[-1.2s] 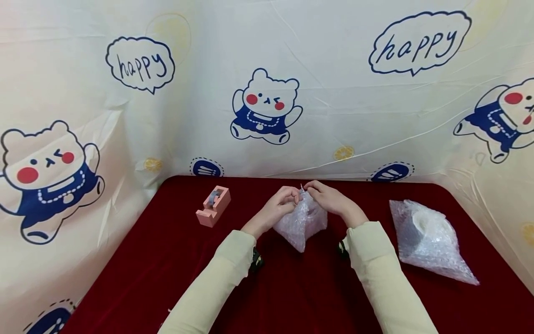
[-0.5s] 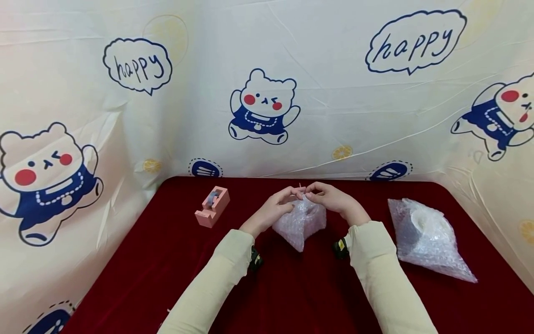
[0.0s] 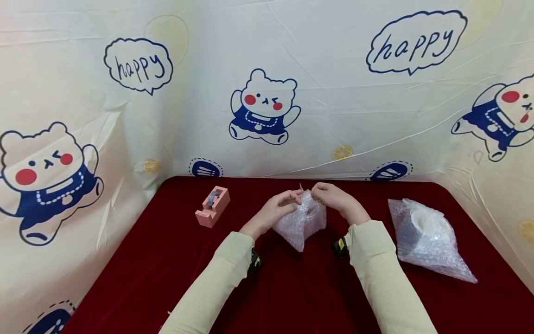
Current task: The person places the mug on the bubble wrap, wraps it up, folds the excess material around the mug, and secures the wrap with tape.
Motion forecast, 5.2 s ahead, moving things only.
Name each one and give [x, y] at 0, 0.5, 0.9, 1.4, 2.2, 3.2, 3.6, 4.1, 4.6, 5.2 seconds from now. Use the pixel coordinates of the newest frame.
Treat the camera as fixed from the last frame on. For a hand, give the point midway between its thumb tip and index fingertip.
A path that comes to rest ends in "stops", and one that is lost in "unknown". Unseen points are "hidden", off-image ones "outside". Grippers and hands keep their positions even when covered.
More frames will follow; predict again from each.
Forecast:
left hand: [291, 206] [288, 207] [288, 208] [286, 210] [285, 211] [290, 197] [297, 197] stops

